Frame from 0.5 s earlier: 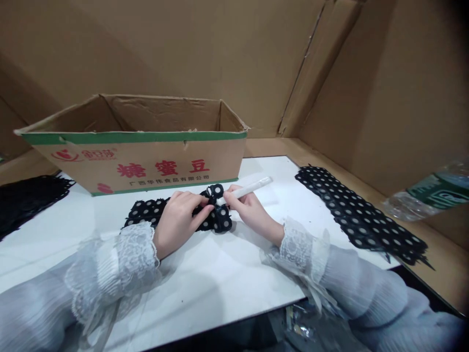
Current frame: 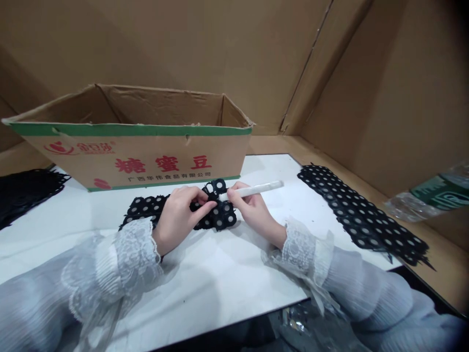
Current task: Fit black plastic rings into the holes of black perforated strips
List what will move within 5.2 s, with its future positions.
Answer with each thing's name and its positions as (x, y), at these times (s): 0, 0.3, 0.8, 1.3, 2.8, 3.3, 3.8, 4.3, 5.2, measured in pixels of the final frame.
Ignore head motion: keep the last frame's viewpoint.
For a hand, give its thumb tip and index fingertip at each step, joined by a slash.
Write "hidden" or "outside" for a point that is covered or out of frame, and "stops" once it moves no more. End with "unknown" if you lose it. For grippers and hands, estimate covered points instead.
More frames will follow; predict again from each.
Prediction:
black perforated strip: (193, 212) (193, 216) (194, 216) (192, 217) (183, 212) (186, 211) (192, 214) (188, 208) (190, 210)
white pen-shaped tool: (251, 191) (251, 189) (249, 189) (231, 197) (251, 184) (244, 189) (244, 187) (239, 176) (225, 177)
left hand: (213, 202)/(205, 202) (212, 198)/(213, 193) (213, 199)/(211, 198) (213, 197)/(214, 196) unknown
right hand: (230, 190)/(234, 202) (231, 187)/(236, 199) (229, 190)/(236, 201) (219, 191)/(223, 199) (235, 191)/(242, 198) (227, 196)/(238, 203) (226, 191)/(237, 200) (225, 176)/(225, 186) (213, 177)/(216, 184)

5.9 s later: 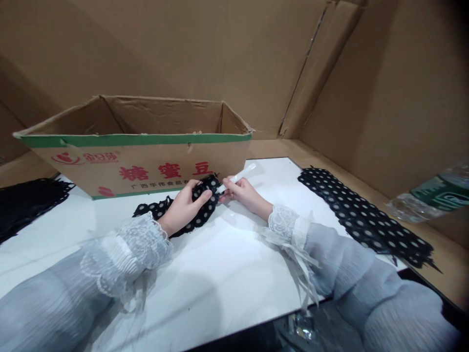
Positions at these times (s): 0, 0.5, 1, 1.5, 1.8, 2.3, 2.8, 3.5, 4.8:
black perforated strip: (192, 216) (188, 216) (189, 216) (193, 214) (191, 215) (192, 214) (197, 215) (201, 212) (193, 214)
white pen-shaped tool: (237, 178) (236, 179) (230, 196) (237, 183) (244, 179) (236, 182) (236, 182) (236, 181) (239, 185)
left hand: (211, 192)/(207, 187) (210, 196)/(211, 191) (213, 196)/(210, 196) (206, 185)/(206, 186) (203, 184)/(203, 191) (204, 187)/(205, 194) (204, 188)/(201, 199) (203, 190)/(199, 200) (206, 188)/(202, 193)
right hand: (223, 180)/(226, 188) (221, 181)/(225, 190) (215, 191)/(220, 199) (224, 186)/(234, 194) (227, 178)/(221, 184) (221, 180)/(222, 193) (221, 179)/(226, 193) (219, 181)/(225, 192) (217, 185)/(221, 195)

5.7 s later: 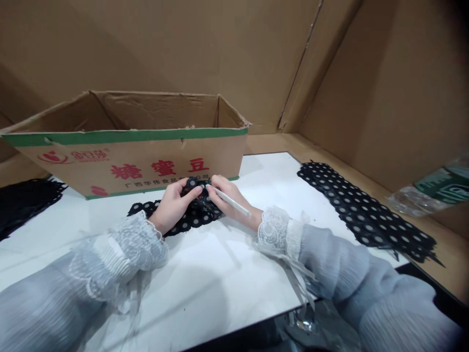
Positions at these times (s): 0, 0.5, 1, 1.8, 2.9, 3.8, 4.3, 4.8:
white pen-shaped tool: (229, 200) (238, 191) (237, 192) (232, 198) (237, 187) (232, 196) (228, 198) (237, 197)
left hand: (205, 188)/(201, 191) (198, 183)/(192, 187) (199, 187)/(194, 178) (206, 188)/(200, 186) (201, 185)/(198, 178) (204, 187)/(199, 184) (205, 188)/(204, 184) (207, 189)/(203, 190)

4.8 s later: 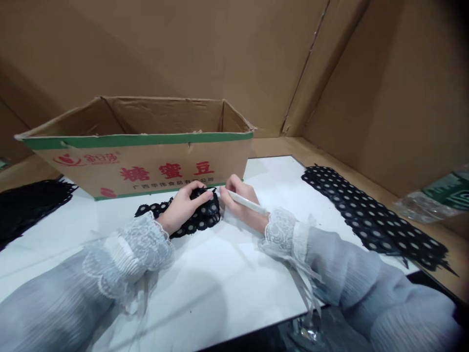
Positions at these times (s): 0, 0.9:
black perforated strip: (194, 216) (192, 206)
white pen-shaped tool: (242, 200) (246, 212)
left hand: (212, 191)/(208, 192) (198, 173)/(197, 163)
right hand: (222, 187)/(230, 192) (206, 184)/(207, 178)

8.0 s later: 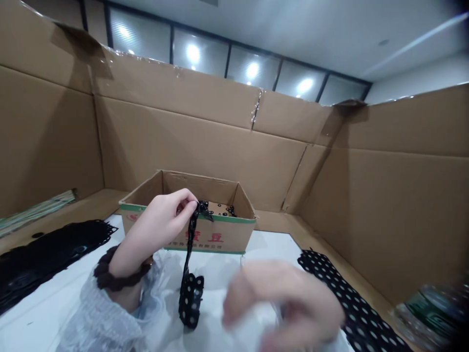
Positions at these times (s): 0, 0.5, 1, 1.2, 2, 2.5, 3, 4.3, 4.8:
black perforated strip: (191, 269) (202, 261) (221, 259) (220, 256) (220, 253) (216, 254) (217, 250) (225, 246) (227, 251)
small black ring: hidden hidden hidden hidden hidden hidden hidden (202, 197) (155, 165)
left hand: (198, 203)/(195, 209) (215, 213)/(214, 215) (179, 176)/(177, 169) (195, 189)/(194, 180) (178, 178)/(178, 172) (222, 210)/(223, 210) (210, 195)/(212, 196) (207, 197)/(208, 196) (159, 169)/(161, 163)
right hand: outside/(222, 349) (213, 222)/(218, 229) (224, 223)/(229, 229) (225, 215)/(229, 222) (232, 218)/(225, 219) (226, 214)/(218, 213) (225, 216)/(219, 221) (229, 221)/(222, 221) (229, 214)/(227, 216)

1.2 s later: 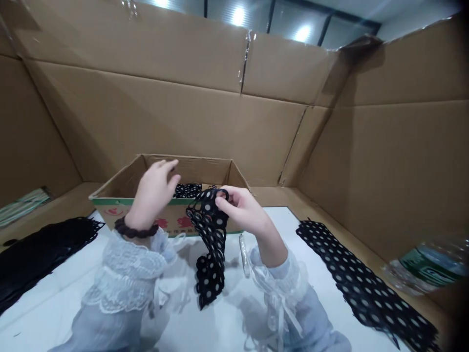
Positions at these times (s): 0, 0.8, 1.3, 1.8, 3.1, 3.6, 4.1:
black perforated strip: (213, 244) (213, 241) (210, 242) (209, 239) (218, 234) (221, 237) (212, 220)
small black ring: hidden hidden hidden hidden (184, 181) (116, 148) hidden
left hand: (178, 172)/(176, 163) (153, 162)/(154, 154) (212, 194)/(213, 193) (194, 178)/(197, 179) (191, 180)/(193, 180) (122, 152)/(125, 144) (211, 203)/(215, 194)
right hand: (215, 200)/(220, 207) (223, 201)/(216, 203) (217, 198)/(207, 197) (215, 200)/(209, 206) (220, 206)/(212, 206) (219, 198)/(218, 199) (211, 201)/(219, 194)

